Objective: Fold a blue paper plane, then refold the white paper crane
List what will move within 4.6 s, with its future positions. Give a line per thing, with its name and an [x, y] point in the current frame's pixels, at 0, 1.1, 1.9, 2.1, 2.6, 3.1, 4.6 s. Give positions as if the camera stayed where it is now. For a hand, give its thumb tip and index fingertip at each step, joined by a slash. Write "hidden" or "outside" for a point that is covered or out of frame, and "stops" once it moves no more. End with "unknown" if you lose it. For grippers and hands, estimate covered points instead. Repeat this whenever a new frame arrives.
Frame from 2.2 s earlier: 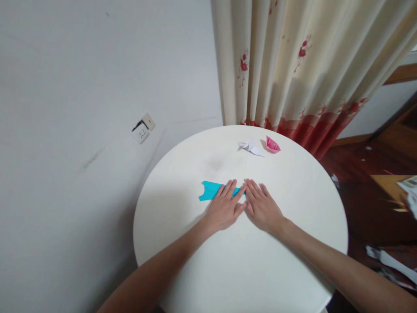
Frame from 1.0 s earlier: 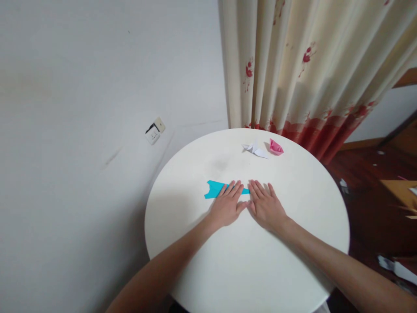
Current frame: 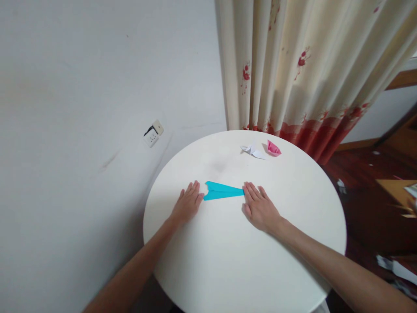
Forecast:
blue paper plane: [225, 191] [229, 168] [231, 176] [232, 176] [236, 181] [218, 171] [222, 177]
left hand: [201, 193]/[200, 183] [221, 180]/[215, 168] [237, 192]/[236, 195] [238, 193]/[236, 196] [240, 197]/[238, 202] [228, 185]/[228, 189] [221, 181]/[227, 180]
right hand: [245, 205]/[243, 188] [241, 184]/[244, 187] [234, 179]/[235, 184] [234, 180]/[236, 186] [257, 159]/[253, 167] [227, 191]/[231, 197] [230, 198]/[232, 202]

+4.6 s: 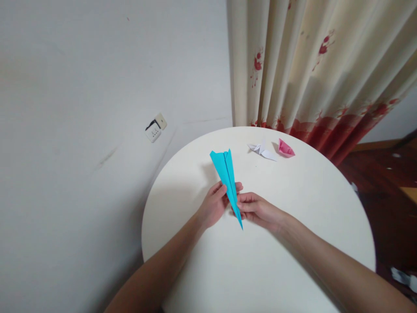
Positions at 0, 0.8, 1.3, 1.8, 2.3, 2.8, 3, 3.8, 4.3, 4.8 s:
blue paper plane: [227, 180] [219, 175] [220, 176] [217, 180] [219, 181] [214, 179] [213, 179] [200, 178] [200, 187] [238, 202]
left hand: [227, 185]/[233, 184] [230, 185]/[227, 187] [230, 186]/[230, 183] [229, 185]/[230, 183] [232, 187]/[232, 184] [225, 182]/[226, 180] [224, 182]/[225, 181] [212, 178]/[212, 176] [208, 184]/[208, 179] [239, 256]/[249, 244]
right hand: [237, 206]/[238, 211] [231, 199]/[234, 212] [232, 199]/[235, 212] [230, 204]/[234, 216] [230, 201]/[230, 212] [231, 208]/[227, 215] [230, 207]/[228, 213] [235, 194]/[230, 197] [242, 192]/[240, 192] [266, 171]/[264, 178]

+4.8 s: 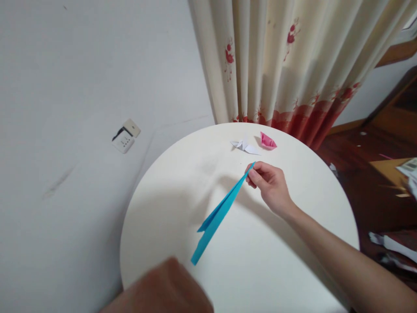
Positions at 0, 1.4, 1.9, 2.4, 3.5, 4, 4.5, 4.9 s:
blue paper plane: [221, 211] [215, 240] [217, 238] [216, 237] [199, 250] [215, 208] [216, 207] [201, 250]
left hand: [220, 286]/[230, 268] [231, 195]/[237, 196] [231, 195]/[235, 196] [229, 194]/[234, 193] [232, 201]/[236, 189] [232, 202]/[234, 188] [232, 200]/[233, 188] [231, 201]/[237, 195]
right hand: [247, 172]/[246, 179] [229, 193]/[227, 205] [227, 198]/[227, 208] [229, 197]/[229, 207] [231, 194]/[225, 200] [229, 196]/[228, 203] [229, 194]/[228, 196] [233, 188]/[232, 192]

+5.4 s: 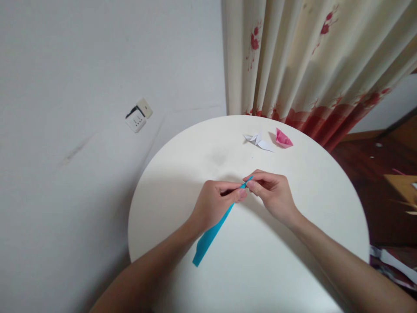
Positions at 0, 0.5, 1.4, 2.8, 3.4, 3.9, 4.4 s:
blue paper plane: [216, 229] [217, 228] [232, 226] [235, 208] [277, 158] [246, 197] [245, 194]
left hand: [246, 192]/[249, 189] [247, 191]/[249, 193] [255, 197]/[255, 204] [248, 188]/[252, 200] [245, 191]/[244, 199] [255, 194]/[258, 200] [255, 193]/[255, 199]
right hand: [246, 183]/[244, 183] [248, 181]/[244, 186] [248, 177]/[251, 188] [243, 186]/[246, 192] [293, 146]/[295, 156] [253, 173]/[256, 181] [252, 170]/[252, 178]

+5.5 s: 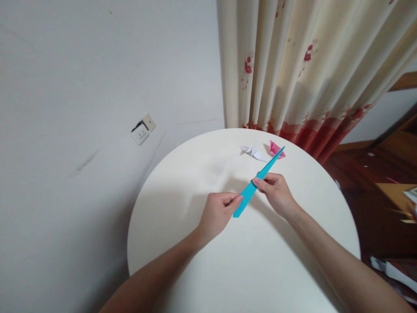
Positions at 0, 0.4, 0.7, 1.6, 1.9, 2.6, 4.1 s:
blue paper plane: [250, 190] [246, 194] [243, 196] [247, 200] [239, 223] [273, 178] [241, 226]
left hand: [243, 198]/[244, 208] [245, 198]/[249, 205] [244, 195]/[249, 204] [251, 200]/[252, 210] [251, 200]/[255, 209] [240, 191]/[241, 199] [255, 208]/[254, 217]
right hand: [253, 180]/[253, 185] [247, 186]/[248, 192] [242, 189]/[242, 196] [272, 162]/[258, 172] [243, 188]/[241, 198] [288, 155]/[284, 161] [266, 166]/[260, 174]

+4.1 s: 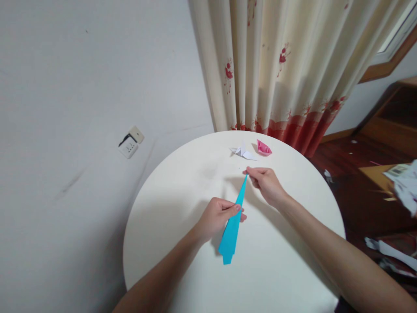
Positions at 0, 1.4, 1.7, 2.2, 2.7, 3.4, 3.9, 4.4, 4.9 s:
blue paper plane: [233, 225] [227, 228] [235, 211] [250, 176] [231, 212] [225, 209] [230, 207] [224, 209] [216, 214]
left hand: [244, 207]/[245, 215] [237, 197]/[241, 204] [241, 199]/[244, 208] [222, 185]/[226, 185] [236, 201]/[235, 189] [230, 195]/[229, 190] [235, 199]/[230, 195] [230, 199]/[227, 196] [222, 210]/[227, 197]
right hand: [250, 165]/[248, 173] [229, 191]/[234, 203] [241, 176]/[242, 182] [269, 153]/[270, 159] [238, 175]/[241, 187] [232, 186]/[235, 194] [236, 187]/[237, 192] [235, 181]/[236, 181] [234, 205]/[233, 204]

